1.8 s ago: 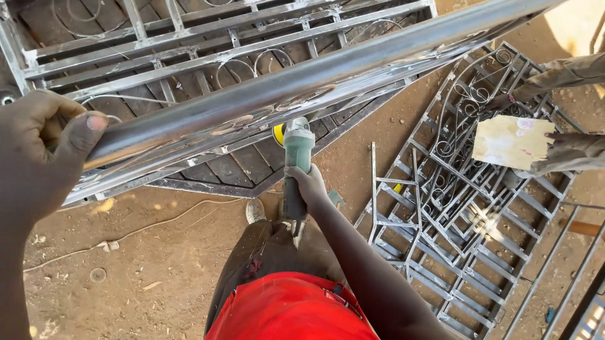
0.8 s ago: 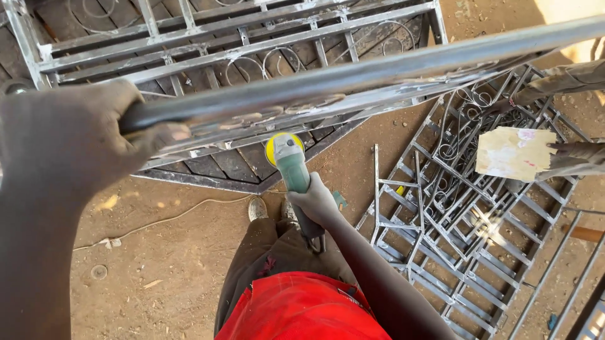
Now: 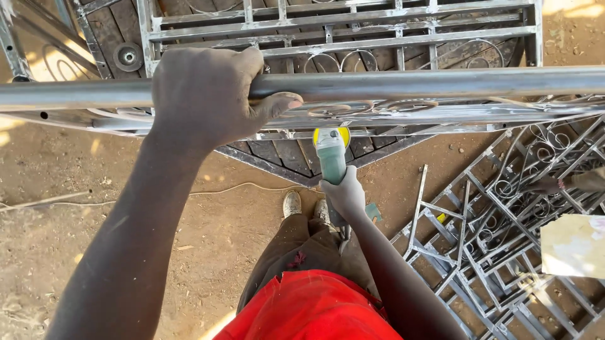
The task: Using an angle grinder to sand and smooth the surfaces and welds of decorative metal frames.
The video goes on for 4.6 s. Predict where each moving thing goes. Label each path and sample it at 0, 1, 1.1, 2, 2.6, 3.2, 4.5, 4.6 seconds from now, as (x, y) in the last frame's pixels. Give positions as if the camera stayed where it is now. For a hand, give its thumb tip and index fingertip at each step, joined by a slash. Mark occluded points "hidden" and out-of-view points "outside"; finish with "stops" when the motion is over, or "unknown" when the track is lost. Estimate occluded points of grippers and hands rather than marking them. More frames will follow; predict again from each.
green angle grinder with yellow disc: (334, 170) (328, 182) (335, 186) (338, 173) (336, 174) (374, 175) (437, 168) (438, 169)
decorative metal railing with round top tube: (317, 104) (292, 119) (301, 122) (330, 118) (337, 108) (366, 113) (393, 123) (393, 124)
left hand: (299, 101)/(235, 89) (294, 125)/(248, 101) (269, 108)/(250, 113) (279, 117)/(258, 116) (283, 104)/(260, 105) (286, 110)/(258, 113) (372, 139)/(333, 124) (375, 139)/(335, 123)
right hand: (325, 185)/(339, 180) (326, 187)/(322, 189) (340, 194)/(323, 203) (340, 163)/(324, 179) (336, 164)/(323, 181) (361, 184)/(369, 183) (424, 167)/(429, 170) (429, 164)/(431, 168)

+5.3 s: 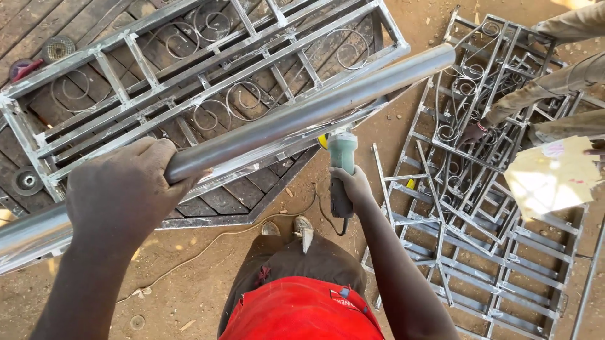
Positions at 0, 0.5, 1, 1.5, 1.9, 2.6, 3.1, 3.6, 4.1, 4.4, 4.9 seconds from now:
green angle grinder with yellow disc: (342, 166) (345, 174) (346, 174) (346, 173) (341, 171) (312, 173) (314, 178) (362, 203) (344, 178) (274, 206) (328, 186)
decorative metal railing with round top tube: (232, 159) (237, 157) (238, 156) (237, 155) (235, 150) (221, 147) (221, 149) (212, 153) (174, 163) (166, 171) (132, 190)
left hand: (212, 169)/(167, 166) (211, 164)/(164, 170) (215, 158)/(159, 174) (213, 161)/(162, 165) (206, 155)/(162, 156) (210, 150)/(158, 150) (209, 150)/(159, 151) (218, 160)/(152, 160) (210, 147)/(158, 152) (201, 141)/(160, 150) (169, 126)/(153, 149)
right hand: (332, 170)/(338, 171) (332, 179)/(341, 178) (334, 181)/(344, 179) (335, 180)/(345, 178) (329, 178)/(335, 178) (307, 189)/(324, 181) (307, 195)/(322, 186) (353, 225)/(359, 210) (331, 202)/(345, 189) (272, 233)/(293, 218) (315, 207)/(332, 196)

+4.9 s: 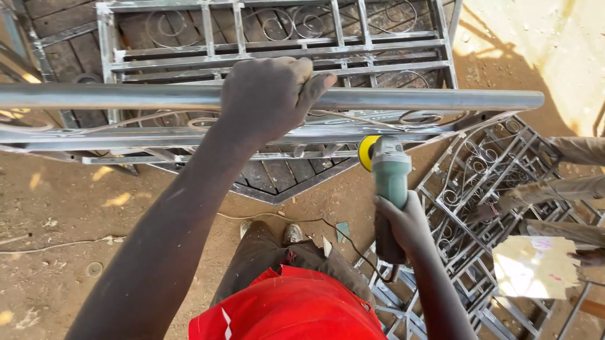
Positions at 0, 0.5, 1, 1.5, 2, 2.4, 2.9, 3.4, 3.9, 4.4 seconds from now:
green angle grinder with yellow disc: (390, 189) (265, 215) (178, 201) (85, 199) (96, 195) (37, 218) (132, 242) (162, 229) (156, 224) (138, 223)
decorative metal railing with round top tube: (265, 121) (189, 115) (66, 121) (41, 112) (4, 106) outside outside (51, 162) (66, 158) (68, 145)
left hand: (333, 81)/(292, 96) (74, 100)/(25, 94) outside outside outside outside outside outside outside (34, 173)/outside
right hand: (374, 203)/(388, 200) (254, 233)/(267, 226) (157, 215)/(183, 213) (64, 222)/(102, 210) (61, 220)/(108, 210) (19, 250)/(63, 224) (103, 266)/(145, 253) (139, 243)/(167, 234) (134, 233)/(160, 228) (119, 244)/(147, 241)

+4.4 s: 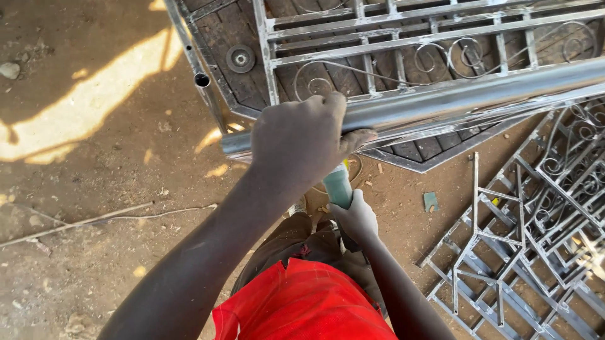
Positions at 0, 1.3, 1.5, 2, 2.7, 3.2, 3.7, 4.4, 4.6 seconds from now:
green angle grinder with yellow disc: (339, 189) (304, 193) (302, 191) (302, 188) (302, 185) (318, 203) (315, 200) (322, 195) (324, 205)
decorative metal railing with round top tube: (444, 109) (419, 112) (424, 109) (427, 107) (422, 104) (430, 101) (448, 99) (453, 107) (462, 108)
left hand: (379, 139)/(322, 126) (377, 118)/(326, 103) (375, 116)/(323, 103) (370, 113)/(322, 102) (369, 107)/(320, 97) (370, 109)/(318, 94) (360, 111)/(317, 102) (353, 122)/(318, 117) (355, 123)/(321, 121)
right hand: (330, 208)/(346, 206) (296, 203)/(314, 200) (292, 204)/(311, 201) (294, 206)/(312, 202) (296, 201)/(312, 196) (320, 200)/(307, 209) (319, 204)/(308, 218) (323, 197)/(315, 212) (325, 206)/(316, 216)

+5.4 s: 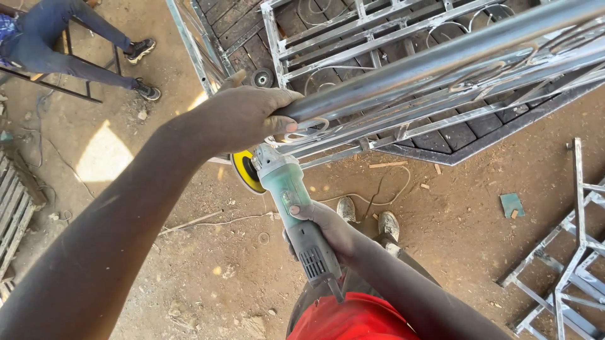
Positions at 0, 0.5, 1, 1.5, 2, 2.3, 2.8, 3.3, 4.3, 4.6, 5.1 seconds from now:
green angle grinder with yellow disc: (293, 206) (280, 212) (282, 214) (277, 217) (277, 219) (279, 219) (294, 213) (288, 211) (327, 222) (319, 210) (316, 193)
decorative metal railing with round top tube: (416, 87) (423, 94) (431, 99) (432, 101) (426, 103) (429, 101) (434, 102) (433, 104) (437, 100) (407, 103) (386, 95)
left hand: (302, 125)/(298, 101) (296, 128)/(305, 116) (306, 133)/(298, 107) (306, 131)/(298, 106) (309, 133)/(301, 109) (309, 130)/(303, 108) (308, 134)/(302, 110) (306, 135)/(302, 109) (297, 122)/(300, 102) (299, 127)/(301, 105) (294, 117)/(298, 89)
right hand: (292, 212)/(286, 211) (273, 218)/(275, 222) (268, 221)/(268, 219) (259, 228)/(266, 224) (261, 229)/(266, 223) (261, 230)/(268, 224) (286, 220)/(285, 225) (286, 219)/(283, 223) (319, 240)/(326, 231) (315, 241)/(339, 226) (305, 223)/(332, 205)

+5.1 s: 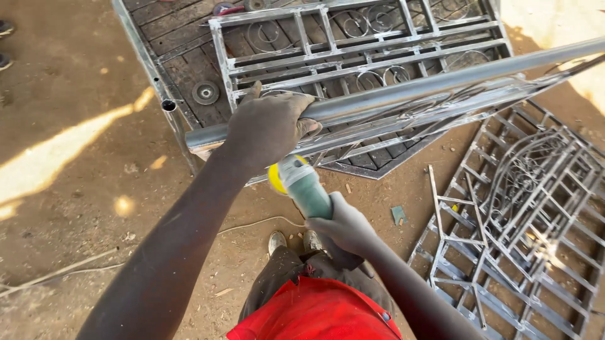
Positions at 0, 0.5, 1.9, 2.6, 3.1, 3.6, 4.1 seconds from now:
green angle grinder with yellow disc: (312, 198) (375, 180) (421, 174) (415, 178) (395, 185) (382, 191) (375, 195)
left hand: (314, 124)/(311, 101) (312, 117)/(307, 98) (341, 119)/(303, 130) (341, 120)/(304, 128) stops
right hand: (308, 226)/(323, 209) (354, 196)/(372, 193) (419, 194)/(423, 183) (409, 196)/(417, 191) (390, 208)/(401, 200) (380, 215)/(391, 204) (373, 221)/(390, 209)

